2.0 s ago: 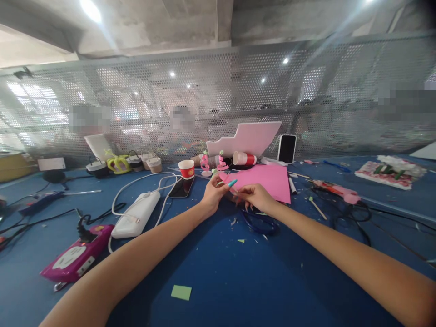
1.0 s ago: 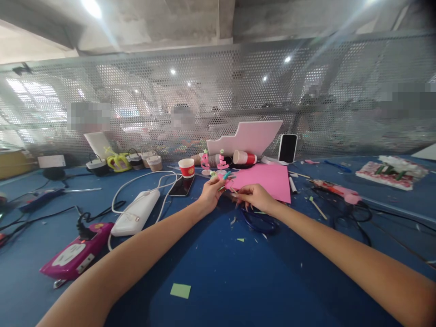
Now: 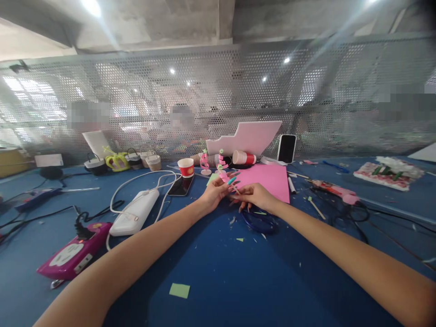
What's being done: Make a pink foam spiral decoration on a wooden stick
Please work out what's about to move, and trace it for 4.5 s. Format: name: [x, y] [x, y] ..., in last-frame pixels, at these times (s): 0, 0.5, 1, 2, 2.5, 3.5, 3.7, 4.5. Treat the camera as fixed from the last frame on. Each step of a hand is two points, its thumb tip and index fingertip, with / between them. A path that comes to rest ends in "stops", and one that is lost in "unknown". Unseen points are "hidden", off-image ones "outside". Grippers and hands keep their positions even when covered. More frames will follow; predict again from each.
left hand: [232, 184]/[232, 175] [237, 189]/[236, 178] [219, 172]/[223, 172] [227, 178]/[226, 179] [225, 176]/[225, 185] [222, 176]/[222, 176] stops

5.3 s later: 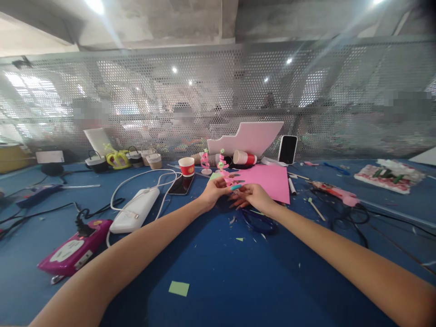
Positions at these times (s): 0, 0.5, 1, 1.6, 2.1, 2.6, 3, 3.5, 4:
left hand: [234, 188]/[235, 176] [234, 186]/[234, 176] [232, 185]/[233, 174] [223, 175]/[227, 175] [230, 182]/[228, 176] [229, 182]/[230, 172] [227, 180]/[229, 171] [222, 177]/[224, 174] [223, 177]/[222, 175]

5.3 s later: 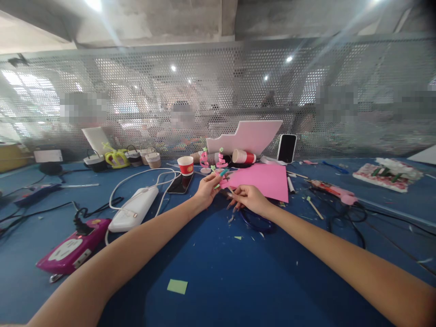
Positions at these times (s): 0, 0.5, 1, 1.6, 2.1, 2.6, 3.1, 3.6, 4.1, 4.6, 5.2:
left hand: [222, 175]/[222, 175] [226, 173]/[226, 175] [228, 173]/[230, 166] [227, 174]/[226, 175] [231, 175]/[230, 173] [232, 175]/[231, 174] [232, 176]/[231, 174] [231, 180]/[232, 168] [230, 179]/[233, 169] [224, 172]/[229, 168] [230, 174]/[232, 167]
right hand: [227, 194]/[234, 198] [227, 196]/[236, 197] [222, 201]/[233, 200] [223, 205]/[232, 202] [223, 204]/[234, 201] stops

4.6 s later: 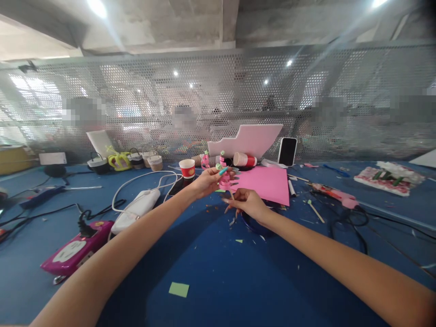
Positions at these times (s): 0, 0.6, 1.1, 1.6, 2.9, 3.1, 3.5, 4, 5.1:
left hand: [225, 175]/[230, 171] [231, 177]/[233, 171] [233, 175]/[230, 175] [236, 181]/[235, 170] [240, 192]/[245, 178] [238, 185]/[244, 176] [227, 176]/[230, 168] [237, 188]/[237, 169] [234, 183]/[233, 172]

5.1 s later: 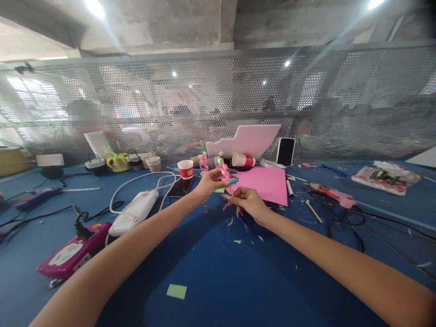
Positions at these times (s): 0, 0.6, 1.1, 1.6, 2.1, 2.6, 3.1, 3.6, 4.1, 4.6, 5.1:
left hand: [232, 184]/[231, 173] [226, 186]/[229, 177] [224, 179]/[226, 176] [230, 180]/[230, 177] [232, 179]/[231, 181] [236, 183]/[236, 171] [239, 187]/[241, 174] [230, 177]/[235, 171] [233, 185]/[233, 170] [232, 185]/[232, 169] [223, 174]/[232, 173]

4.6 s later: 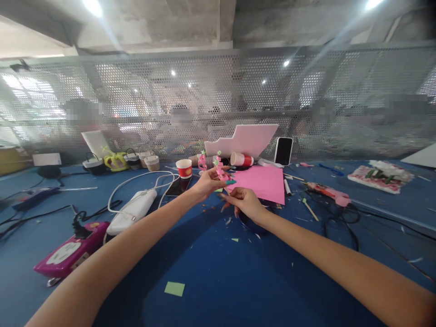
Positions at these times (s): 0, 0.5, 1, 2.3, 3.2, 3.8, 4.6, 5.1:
left hand: [229, 184]/[229, 168] [220, 173]/[230, 172] [224, 179]/[227, 171] [227, 181]/[230, 176] [225, 181]/[232, 174] [240, 190]/[245, 184] [221, 173]/[224, 170] [222, 175]/[223, 169]

